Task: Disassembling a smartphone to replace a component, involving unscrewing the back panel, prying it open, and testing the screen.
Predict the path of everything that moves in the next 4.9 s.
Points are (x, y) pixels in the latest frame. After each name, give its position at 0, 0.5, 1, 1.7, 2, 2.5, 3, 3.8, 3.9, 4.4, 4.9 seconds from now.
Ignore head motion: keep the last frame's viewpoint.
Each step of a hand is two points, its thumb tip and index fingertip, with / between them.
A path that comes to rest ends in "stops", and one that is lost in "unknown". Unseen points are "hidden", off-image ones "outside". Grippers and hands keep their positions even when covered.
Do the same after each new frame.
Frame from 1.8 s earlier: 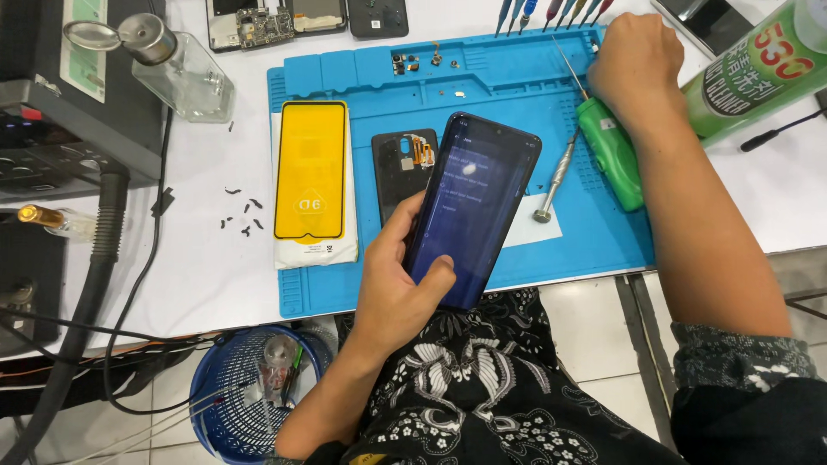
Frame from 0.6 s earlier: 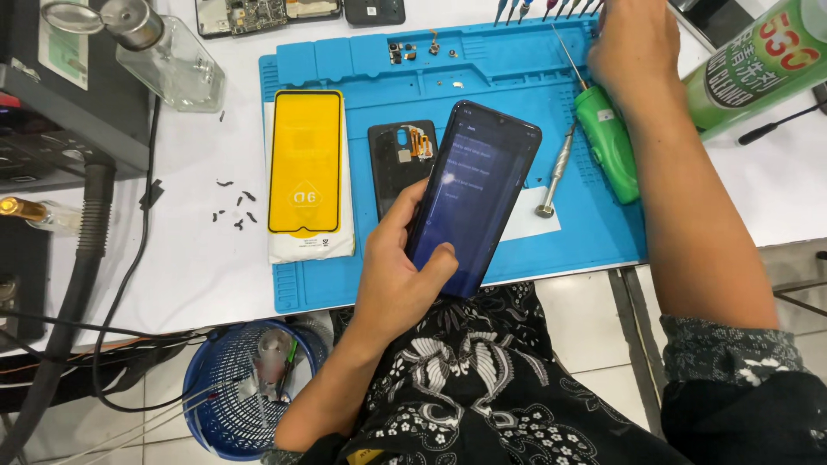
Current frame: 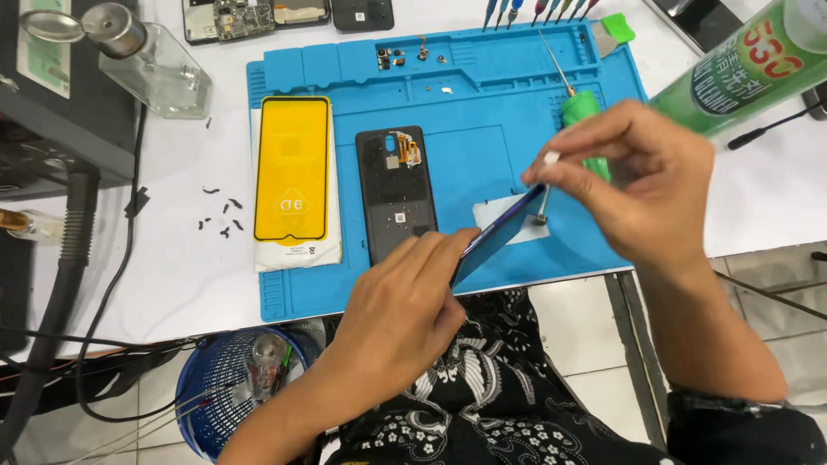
dark blue smartphone: (498, 235) (497, 239) (492, 240) (475, 233) (435, 246) (431, 165) (442, 206) (450, 214) (449, 215) (448, 217) (454, 219)
white-headed SIM ejector pin: (550, 159) (526, 207) (510, 219) (506, 147) (506, 151) (505, 160) (503, 171) stops
left hand: (439, 291)/(478, 232) (453, 297)/(483, 237) (451, 294)/(480, 234) (432, 272)/(456, 217) (388, 270)/(425, 216) (436, 213)/(413, 151) (387, 164)/(385, 154) (390, 174)/(395, 158) (388, 178)/(393, 165) (388, 183)/(387, 173) (393, 173)/(396, 167)
right hand: (535, 167)/(556, 150) (517, 214)/(531, 206) (510, 220)/(521, 219) (503, 160)/(492, 143) (465, 166)/(436, 162) (497, 147)/(415, 162) (490, 180)/(396, 222) (494, 199)/(391, 230) (494, 202)/(393, 231) (489, 200)/(395, 233) (490, 196)/(401, 234)

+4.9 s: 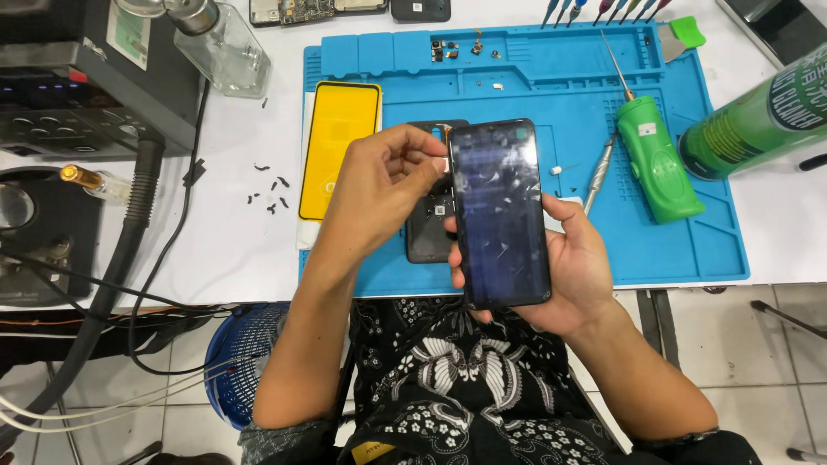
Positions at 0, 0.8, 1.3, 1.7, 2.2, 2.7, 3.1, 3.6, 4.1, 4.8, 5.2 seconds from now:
dark blue smartphone: (500, 213) (528, 206) (538, 201) stops
small SIM card tray: (442, 165) (432, 171) (427, 170) stops
left hand: (443, 162)/(447, 157) (430, 164)/(416, 150) (453, 157)/(464, 147) (478, 190)/(495, 145) (473, 191)/(498, 147) (481, 204)/(502, 150) (477, 207)/(502, 152) (478, 210)/(505, 154) stops
right hand: (540, 193)/(445, 224) (582, 191)/(465, 215) (588, 199)/(475, 209) (589, 200)/(481, 198) (585, 198)/(482, 205) (584, 198)/(485, 203) (586, 196)/(487, 201) (585, 195)/(487, 197) (585, 196)/(486, 200) (587, 197)/(491, 193) (587, 197)/(487, 200)

